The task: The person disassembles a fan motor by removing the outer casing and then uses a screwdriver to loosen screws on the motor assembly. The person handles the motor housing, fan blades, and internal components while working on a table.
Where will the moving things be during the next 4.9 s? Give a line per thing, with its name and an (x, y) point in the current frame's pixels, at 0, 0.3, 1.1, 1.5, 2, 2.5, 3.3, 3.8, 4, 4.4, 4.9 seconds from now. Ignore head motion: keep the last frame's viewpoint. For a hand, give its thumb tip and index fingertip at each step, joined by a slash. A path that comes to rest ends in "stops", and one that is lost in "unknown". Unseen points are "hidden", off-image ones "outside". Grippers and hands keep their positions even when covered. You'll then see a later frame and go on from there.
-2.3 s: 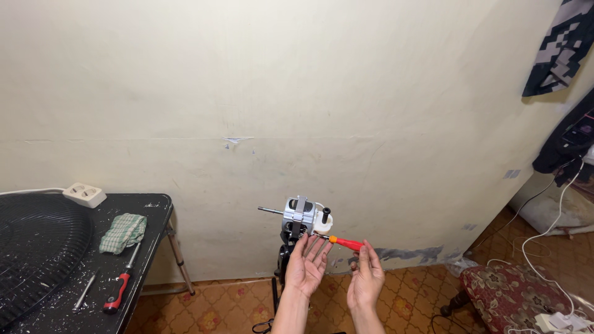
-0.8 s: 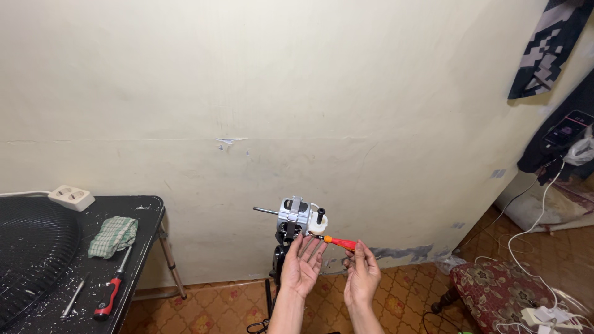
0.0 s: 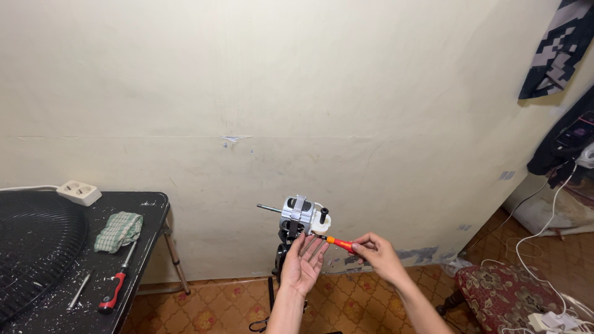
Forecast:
red and orange screwdriver: (339, 243) (338, 238) (333, 236) (330, 237) (328, 238) (330, 240) (327, 239) (328, 244) (327, 245) stops
left hand: (300, 235)/(312, 235) (301, 233)/(313, 234) (300, 232)/(313, 233) (298, 232)/(311, 232) (289, 237)/(311, 230) (288, 236)/(312, 230) (282, 242)/(308, 234) (281, 239)/(309, 234) (280, 235)/(310, 232) (280, 235)/(309, 234) (293, 240)/(309, 233)
right hand: (355, 245)/(352, 243) (348, 245)/(342, 231) (335, 241)/(334, 231) (331, 242)/(331, 234) (328, 242)/(328, 236) (326, 245)/(329, 235) (327, 244)/(330, 240) (323, 249)/(327, 237) (324, 248)/(330, 245) stops

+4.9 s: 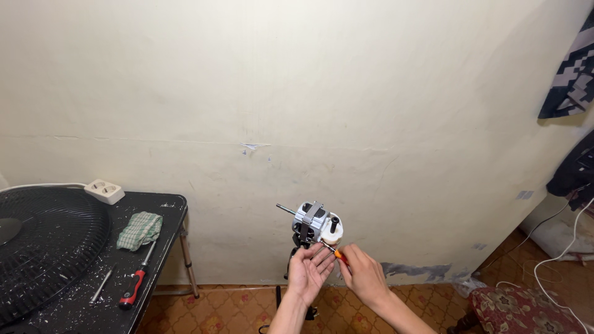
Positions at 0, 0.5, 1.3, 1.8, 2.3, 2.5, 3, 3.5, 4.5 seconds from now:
red and orange screwdriver: (341, 257) (342, 258) (344, 257) (340, 259) (340, 265) (339, 266) (346, 268) (345, 266) (342, 275)
left hand: (308, 248)/(324, 243) (314, 246)/(323, 244) (318, 246)/(322, 246) (320, 247)/(324, 247) (323, 252)/(326, 251) (323, 251)/(324, 254) (321, 250)/(322, 252) (320, 247)/(323, 250) (322, 261)/(325, 260)
right hand: (340, 261)/(343, 253) (337, 259)/(342, 251) (339, 258)/(343, 250) (338, 263)/(337, 249) (338, 271)/(335, 252) (338, 272)/(335, 253) (340, 269)/(340, 257) (341, 267)/(342, 256) (341, 280)/(338, 261)

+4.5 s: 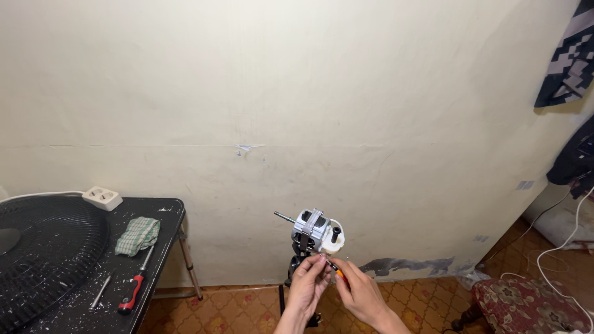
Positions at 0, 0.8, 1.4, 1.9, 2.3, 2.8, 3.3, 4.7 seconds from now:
red and orange screwdriver: (339, 273) (311, 279) (278, 285) (298, 284) (298, 281) (286, 294) (216, 332) outside
small silver screw: (324, 256) (297, 258) (266, 269) (261, 275) (257, 281) (251, 288) (190, 326) hidden
left hand: (320, 260)/(322, 258) (267, 257)/(292, 261) (262, 267)/(267, 268) (275, 276)/(279, 277) (244, 267)/(280, 250) (213, 272)/(256, 243) (148, 317)/(195, 280) outside
right hand: (338, 278)/(334, 259) (307, 278)/(302, 257) (277, 288)/(272, 266) (284, 283)/(287, 272) (284, 286)/(281, 273) (270, 295)/(268, 283) outside/(195, 321) outside

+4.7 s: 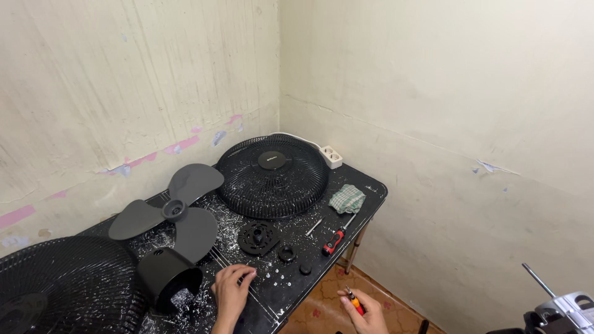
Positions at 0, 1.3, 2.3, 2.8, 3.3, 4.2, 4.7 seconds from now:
red and orange screwdriver: (355, 303) outside outside outside outside outside outside
silver fan motor with white gearbox: (571, 315) (571, 315) (571, 315) (571, 315) (571, 315) outside (579, 307)
left hand: (255, 274)/(253, 270) (252, 275)/(253, 272) (252, 278)/(250, 275) (255, 279)/(252, 273) (245, 265)/(242, 259) outside/(579, 281) outside/(563, 275)
right hand: (344, 300)/(343, 293) (392, 327)/(390, 322) outside/(397, 329) outside/(405, 331) outside/(426, 328) outside outside

